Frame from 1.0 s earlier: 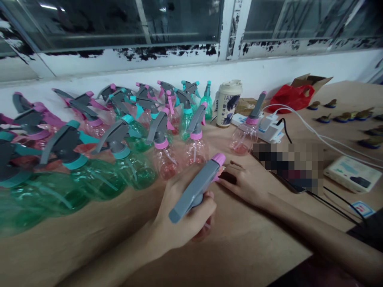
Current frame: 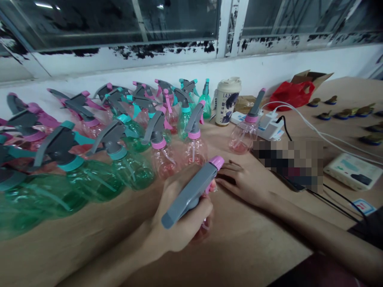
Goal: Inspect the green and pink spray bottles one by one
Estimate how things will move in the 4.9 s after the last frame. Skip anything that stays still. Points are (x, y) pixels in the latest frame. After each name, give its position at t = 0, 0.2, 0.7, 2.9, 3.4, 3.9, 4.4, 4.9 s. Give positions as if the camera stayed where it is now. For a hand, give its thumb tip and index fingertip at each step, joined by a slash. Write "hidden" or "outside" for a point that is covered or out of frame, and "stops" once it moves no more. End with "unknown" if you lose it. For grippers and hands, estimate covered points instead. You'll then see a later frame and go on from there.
pink spray bottle with grey trigger head: (196, 206) (196, 204) (195, 204) (195, 200) (197, 201) (217, 191) (248, 174) (237, 164)
left hand: (201, 195)/(213, 195) (202, 196)/(222, 185) (202, 196)/(221, 186) (203, 185)/(207, 190) (205, 185)/(218, 181) (229, 172)/(231, 169) (272, 159)/(267, 146) (207, 194)/(205, 178)
right hand: (218, 180)/(212, 173) (216, 186)/(210, 178) (215, 196)/(212, 189) (215, 198)/(219, 188) (215, 198)/(219, 188) (239, 201)/(234, 186) (232, 213)/(247, 161) (231, 190)/(244, 154)

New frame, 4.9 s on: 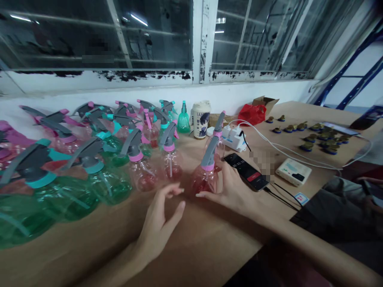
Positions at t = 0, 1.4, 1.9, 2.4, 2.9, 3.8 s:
pink spray bottle with grey trigger head: (206, 172) (196, 148) stops
pink spray bottle with grey trigger head: (218, 139) (218, 139) (216, 140) (226, 151) (196, 196) (169, 205)
left hand: (181, 201)/(179, 187) (179, 231)/(186, 209) (179, 234)/(185, 210) (181, 230)/(187, 209) (185, 215)/(176, 176) (180, 194)/(188, 179)
right hand: (202, 195)/(212, 164) (221, 148)/(224, 143) (212, 149)/(216, 134) (222, 163)/(226, 145) (188, 228)/(194, 190) (174, 249)/(168, 200)

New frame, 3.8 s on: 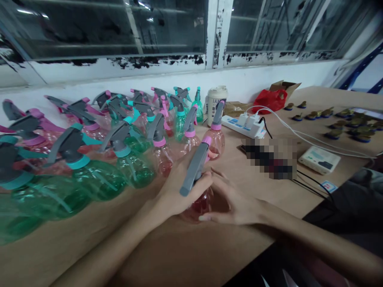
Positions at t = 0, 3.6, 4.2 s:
pink spray bottle with grey trigger head: (197, 185) (189, 171) (187, 168)
left hand: (209, 173)/(217, 159) (194, 171)/(200, 168) (195, 170)/(202, 165)
right hand: (203, 224)/(194, 181) (205, 185)/(208, 183) (211, 183)/(208, 182)

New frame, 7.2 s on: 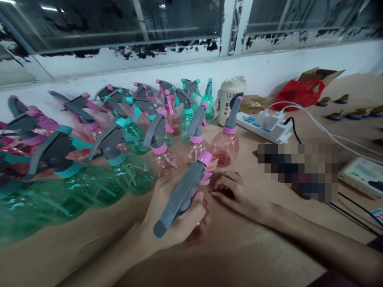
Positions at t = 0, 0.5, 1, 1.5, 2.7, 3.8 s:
pink spray bottle with grey trigger head: hidden hidden (190, 203) (207, 206) (261, 140) (252, 136)
right hand: (216, 194)/(216, 191) (218, 193)/(217, 193) (216, 231)/(208, 189) (216, 277)/(203, 192) (256, 157)/(256, 133) (261, 149)/(265, 118)

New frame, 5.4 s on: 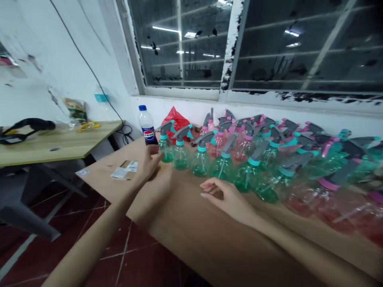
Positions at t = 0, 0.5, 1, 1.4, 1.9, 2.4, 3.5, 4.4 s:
green spray bottle with grey trigger head: (166, 146) (194, 163) (235, 188) (288, 220) (343, 241) (342, 233) hidden (358, 230)
right hand: (205, 197)/(203, 189) (207, 226)/(202, 217) (227, 229)/(232, 188) (284, 253)/(288, 204) (331, 284)/(315, 218) (330, 279)/(315, 212) (338, 251)/(320, 225) (338, 251)/(321, 224)

